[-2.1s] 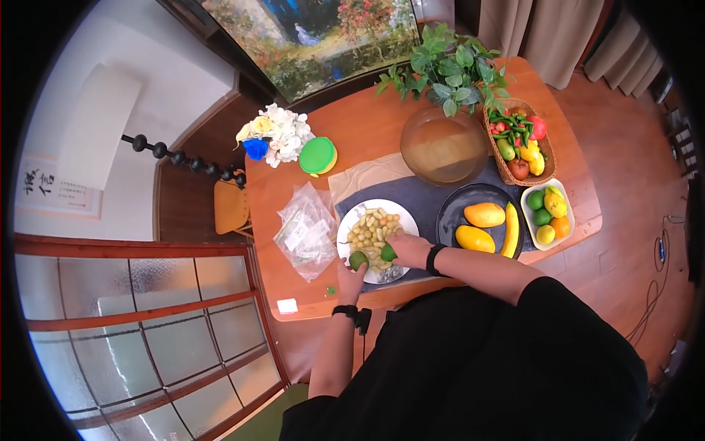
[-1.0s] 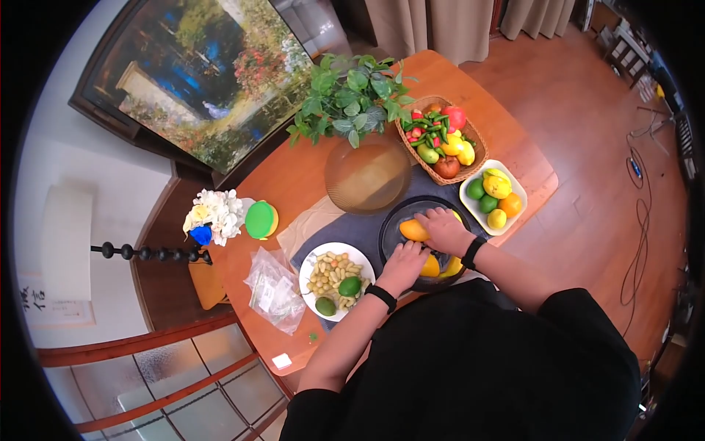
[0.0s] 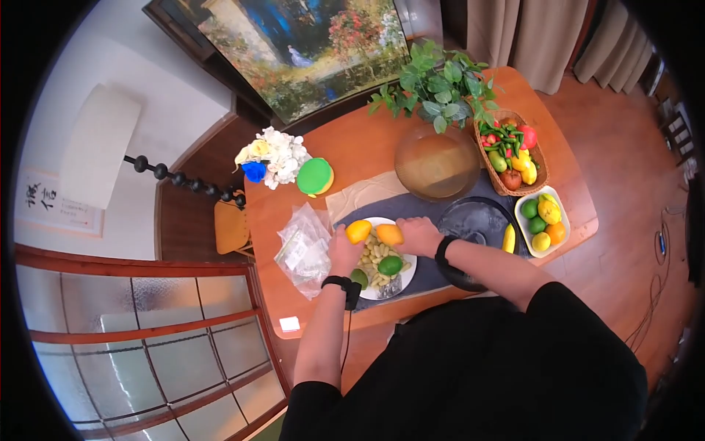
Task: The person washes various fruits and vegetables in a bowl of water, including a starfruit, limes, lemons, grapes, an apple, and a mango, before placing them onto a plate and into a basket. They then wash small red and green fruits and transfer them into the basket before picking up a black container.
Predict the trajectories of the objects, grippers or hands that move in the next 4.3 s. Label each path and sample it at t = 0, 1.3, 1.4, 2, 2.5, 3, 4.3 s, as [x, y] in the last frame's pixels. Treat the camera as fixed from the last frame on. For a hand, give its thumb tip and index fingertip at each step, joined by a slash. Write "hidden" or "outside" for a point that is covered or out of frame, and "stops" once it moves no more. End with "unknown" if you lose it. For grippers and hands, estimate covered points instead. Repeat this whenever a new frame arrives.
orange mango: [389, 234] [406, 236] stops
banana: [509, 239] [504, 249] [504, 249] [493, 235] [390, 244] [366, 239] [361, 245]
left hand: [362, 241]/[346, 226] [340, 213]/[335, 219] [341, 213]/[334, 214] [460, 253]/[457, 236] [389, 260]/[380, 249] [363, 255]/[353, 247] [343, 279]/[328, 273]
right hand: [398, 244]/[404, 229] [504, 255]/[516, 240] [501, 254]/[516, 243] [490, 236]/[500, 227] [446, 262]/[445, 245] [522, 229]/[520, 225] [564, 230]/[560, 234]

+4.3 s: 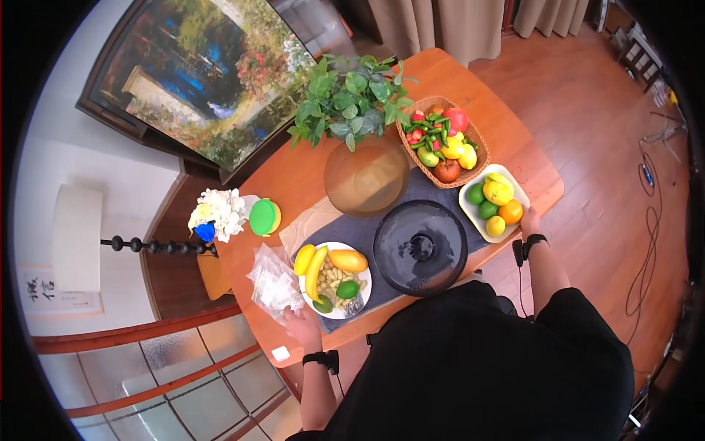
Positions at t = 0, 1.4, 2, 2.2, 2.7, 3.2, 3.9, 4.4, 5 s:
white square dish: [495, 203] [401, 227] [390, 222] [388, 220] [382, 214] [375, 206] [513, 184] [514, 200] [504, 196]
starfruit: [499, 181] [398, 199] [387, 203] [391, 210] [409, 221] stops
orange: [510, 212] [428, 225] [412, 226] [414, 234] [433, 244] [435, 238] [439, 228] stops
speckled yellow fruit: [497, 193] [397, 220] [390, 230] [392, 237] [409, 283] [409, 283] [409, 283] [418, 282] [416, 265]
small yellow lemon: [495, 226] [420, 254] [414, 257] [415, 259] [445, 272] stops
green lime: [476, 194] [372, 235] [364, 244] [365, 251] [388, 272] [388, 272] [388, 272] [402, 267] [384, 259]
green lime: [487, 209] [397, 244] [393, 252] [392, 260] [418, 263] stops
left hand: [302, 310]/[288, 307] [361, 233]/[373, 231] [360, 241]/[364, 234] [359, 240]/[360, 230] [350, 238]/[348, 221] [340, 236]/[337, 218] [383, 255]/[377, 237] [417, 289]/[412, 263] [413, 279]/[406, 252]
right hand: [523, 204]/[520, 208] [439, 206]/[436, 213] [418, 248]/[413, 217] [420, 251]/[415, 222] [437, 258]/[434, 230] [424, 235]/[424, 205] [527, 205]/[519, 204] [526, 216]/[522, 221] [510, 219]/[507, 226]

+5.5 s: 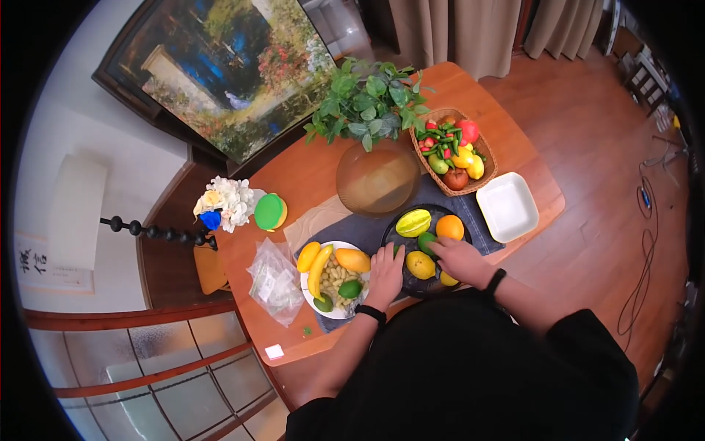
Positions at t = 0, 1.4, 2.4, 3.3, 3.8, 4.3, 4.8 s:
speckled yellow fruit: [420, 265] [424, 269] [427, 283] stops
small yellow lemon: [448, 278] hidden [437, 261] [423, 258] [361, 282] hidden hidden
green lime: [397, 251] [408, 261] [407, 267] [389, 273] [327, 283] [328, 287] [332, 299]
green lime: [427, 244] [425, 245] [420, 250] [407, 249] [343, 265] [318, 267] [322, 287]
left hand: [399, 268]/[402, 247] [414, 272]/[410, 249] [410, 276]/[405, 247] [396, 282]/[385, 253] [337, 291]/[319, 274] [335, 293]/[318, 280] [342, 307]/[325, 298]
right hand: [443, 253]/[436, 239] [437, 275]/[423, 251] [433, 269]/[434, 238] [416, 261]/[415, 236] [347, 277]/[347, 255] [325, 277]/[321, 258] [329, 285]/[314, 278]

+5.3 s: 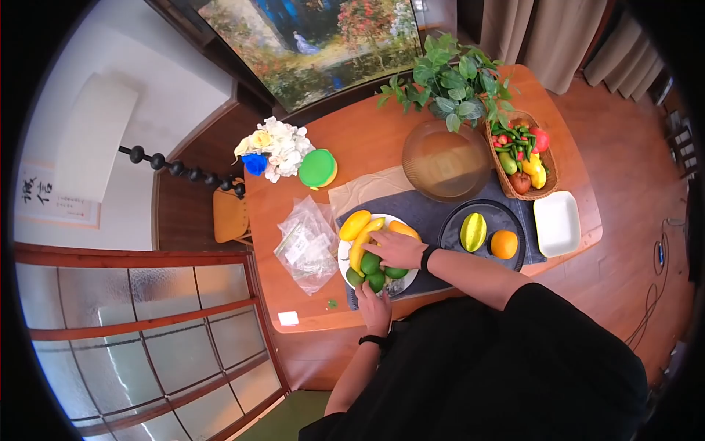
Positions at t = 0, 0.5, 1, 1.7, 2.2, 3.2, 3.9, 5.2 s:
starfruit: [474, 232] [474, 232] [481, 232] [401, 235] [338, 252] stops
orange: [503, 244] [503, 244] [503, 244] [503, 244] [503, 244] [503, 244] [503, 244] [397, 285]
speckled yellow fruit: [469, 279] [469, 279] [461, 277] [474, 256] [414, 268] [377, 231] stops
left hand: [384, 292]/[368, 280] [375, 292]/[360, 280] [486, 238]/[474, 212] [411, 247]/[386, 222] [340, 261]/[330, 243] [341, 259]/[329, 245] [324, 253]/[316, 248] [408, 298]/[385, 276]
right hand: [384, 265]/[366, 247] [490, 242]/[490, 222] [478, 292]/[483, 270] [485, 271]/[491, 244] [427, 284]/[429, 261] [391, 232]/[379, 220] [408, 227]/[404, 206] [443, 283]/[442, 260]

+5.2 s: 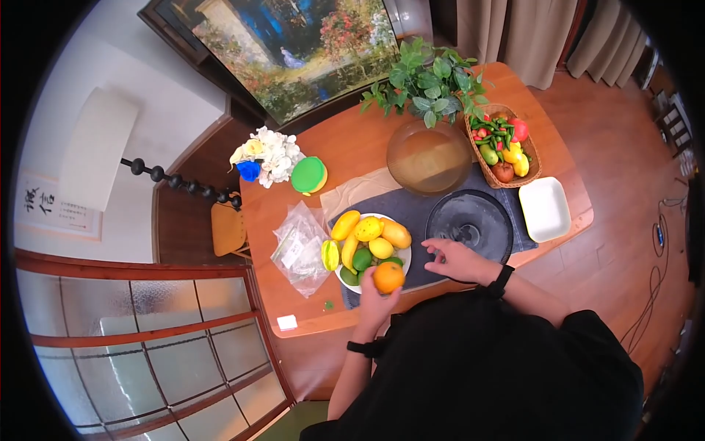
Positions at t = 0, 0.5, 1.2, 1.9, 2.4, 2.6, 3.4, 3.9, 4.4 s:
orange: [388, 277] [342, 255] [350, 248] stops
wicker basket of produce: [502, 146] [502, 146] [502, 146] [502, 146] [497, 148] [495, 150] [514, 145] [520, 158] [455, 206]
left hand: [399, 288]/[375, 267] [355, 263]/[330, 253] [359, 260]/[338, 241] [340, 262]/[315, 255] [341, 285]/[320, 277] [350, 290]/[328, 283] [357, 284]/[336, 275] [419, 226]/[408, 209] [411, 199]/[424, 199]
right hand: [429, 268]/[427, 246] [448, 257]/[447, 242] [458, 250]/[456, 239] [530, 177]/[531, 174] [534, 156]/[536, 154] [528, 155]/[531, 156] [550, 155]/[549, 161] [563, 170]/[560, 176] [506, 207]/[505, 210]

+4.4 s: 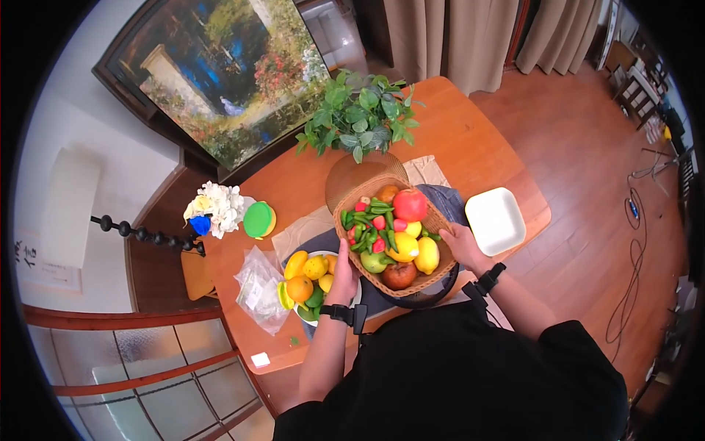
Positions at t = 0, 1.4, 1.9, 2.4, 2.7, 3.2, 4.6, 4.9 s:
wicker basket of produce: [394, 235] [354, 231] [351, 231] [337, 238] [342, 238] [343, 243] [328, 253] [333, 249]
deep yellow lemon: [403, 247] [389, 236] [426, 211] [408, 292] stops
large yellow lemon: [426, 255] [426, 255] [426, 255] [426, 255] [377, 229] [382, 241] [391, 266] [391, 266]
red apple: [411, 205] [411, 205] [411, 205] [411, 205] [411, 205] [411, 205] [420, 233] [415, 230]
left hand: [343, 239]/[359, 235] [317, 259]/[323, 248] [312, 262]/[322, 252] [301, 270]/[310, 259] [305, 272]/[313, 260] [306, 277]/[315, 264] [295, 286]/[304, 275] [298, 283]/[307, 271]
right hand: [442, 231]/[443, 233] [398, 253]/[395, 223] [428, 216]/[435, 198] [423, 254]/[422, 234] [390, 250]/[385, 225] [391, 249]/[392, 226] [427, 247]/[423, 216] [385, 253]/[383, 240]

